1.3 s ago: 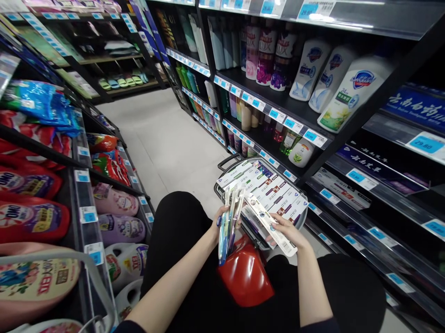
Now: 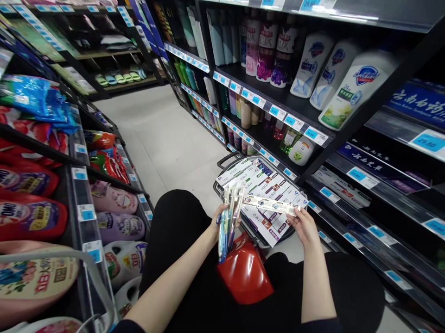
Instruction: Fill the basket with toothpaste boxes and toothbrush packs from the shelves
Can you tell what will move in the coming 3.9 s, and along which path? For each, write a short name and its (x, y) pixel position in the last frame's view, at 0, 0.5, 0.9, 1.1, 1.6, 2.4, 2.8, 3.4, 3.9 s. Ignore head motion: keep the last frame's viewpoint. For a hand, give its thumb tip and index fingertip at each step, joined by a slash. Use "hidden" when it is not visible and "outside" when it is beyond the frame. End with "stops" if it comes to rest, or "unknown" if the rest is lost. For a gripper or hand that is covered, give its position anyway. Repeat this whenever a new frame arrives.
green toothbrush pack: (271, 205) (272, 206) (272, 206) (272, 206) (273, 206) (270, 206) (270, 209) (263, 209) (265, 208)
left hand: (230, 205)/(242, 202) (230, 205)/(243, 203) (230, 206)/(243, 203) (230, 206)/(244, 203) (231, 206)/(243, 205) (229, 204)/(237, 207) (229, 205)/(237, 207) (223, 202)/(237, 195) (223, 203)/(238, 196)
right hand: (292, 208)/(294, 208) (292, 208)/(295, 208) (293, 208)/(295, 209) (292, 208)/(294, 208) (294, 208)/(294, 204) (293, 206)/(290, 203) (295, 203)/(287, 208) (278, 222)/(277, 210) (277, 221)/(276, 211)

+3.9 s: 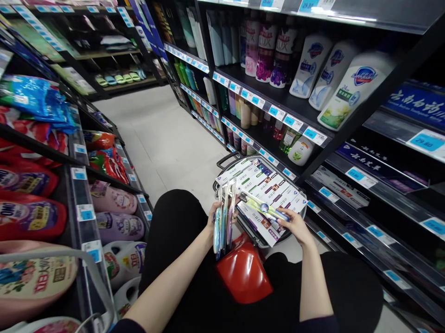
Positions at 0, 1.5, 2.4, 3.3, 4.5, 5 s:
green toothbrush pack: (264, 208) (266, 208) (266, 207) (265, 211) (266, 208) (296, 193)
right hand: (277, 220)/(276, 211) (279, 217)/(278, 212) (280, 218)/(279, 211) (279, 218)/(275, 217) (279, 218)/(277, 212) (309, 206)/(311, 201)

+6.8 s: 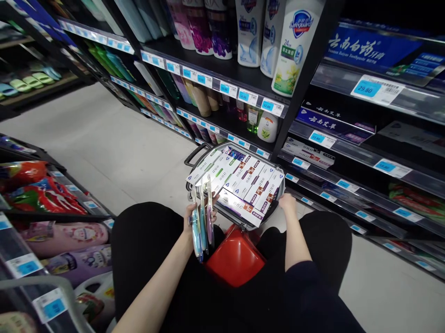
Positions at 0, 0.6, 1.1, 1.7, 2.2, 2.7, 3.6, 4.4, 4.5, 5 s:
green toothbrush pack: hidden hidden (219, 215) (228, 195) (245, 179) (256, 179) (296, 184) hidden hidden hidden
left hand: (198, 204)/(212, 192) (206, 205)/(220, 201) (207, 206)/(221, 202) (209, 206)/(215, 196) stops

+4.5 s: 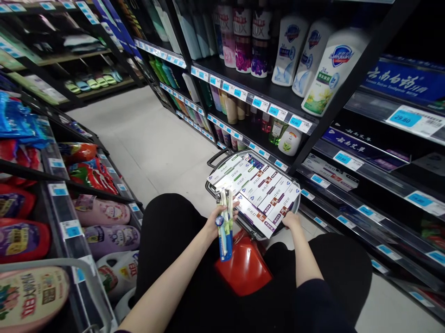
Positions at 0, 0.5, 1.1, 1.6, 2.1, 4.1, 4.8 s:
bunch of toothbrush packs: (225, 225) (225, 225) (225, 224) (225, 225) (225, 226) (307, 227) (305, 236)
left hand: (228, 207)/(234, 197) (228, 207)/(234, 197) (228, 207)/(234, 198) (228, 207)/(234, 197) (230, 207)/(235, 197) (203, 228)/(223, 223) (208, 227)/(226, 221)
right hand: (280, 218)/(284, 217) (283, 225)/(283, 219) (282, 221)/(284, 216) (276, 222)/(279, 227) (253, 216)/(258, 220) (297, 246)/(301, 246) (298, 246)/(303, 251)

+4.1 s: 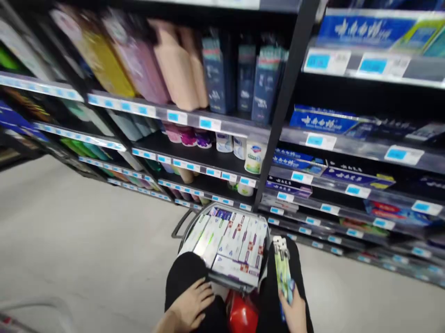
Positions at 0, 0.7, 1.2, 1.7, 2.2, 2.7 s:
bunch of toothbrush packs: (283, 273) (284, 282) (282, 284) stops

